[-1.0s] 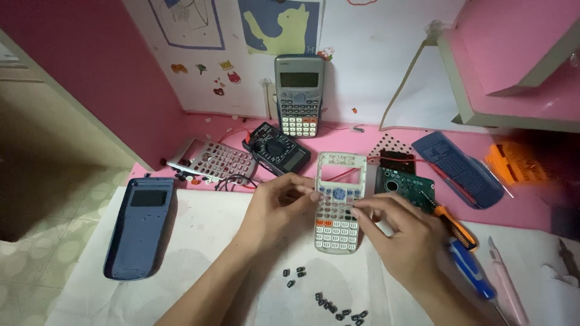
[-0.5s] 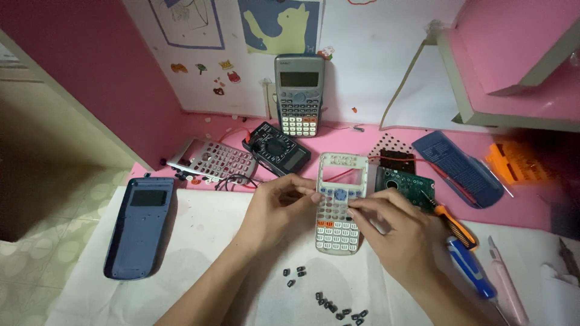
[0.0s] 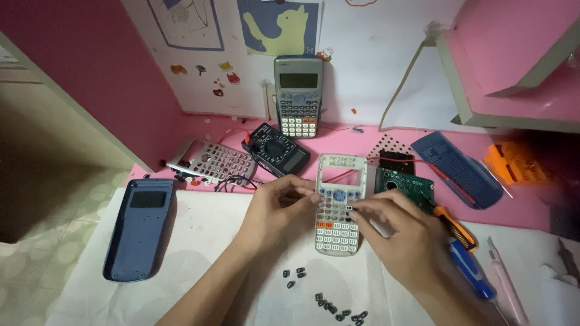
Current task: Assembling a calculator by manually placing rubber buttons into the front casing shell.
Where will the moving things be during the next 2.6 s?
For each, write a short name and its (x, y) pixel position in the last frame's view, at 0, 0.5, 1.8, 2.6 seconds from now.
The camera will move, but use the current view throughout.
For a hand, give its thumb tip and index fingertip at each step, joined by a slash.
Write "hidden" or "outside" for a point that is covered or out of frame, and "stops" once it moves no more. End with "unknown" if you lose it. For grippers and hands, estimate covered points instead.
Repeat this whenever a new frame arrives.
right hand: (355, 213)/(354, 205) (360, 214)/(356, 207) (316, 267)/(305, 276) (322, 277)/(305, 279)

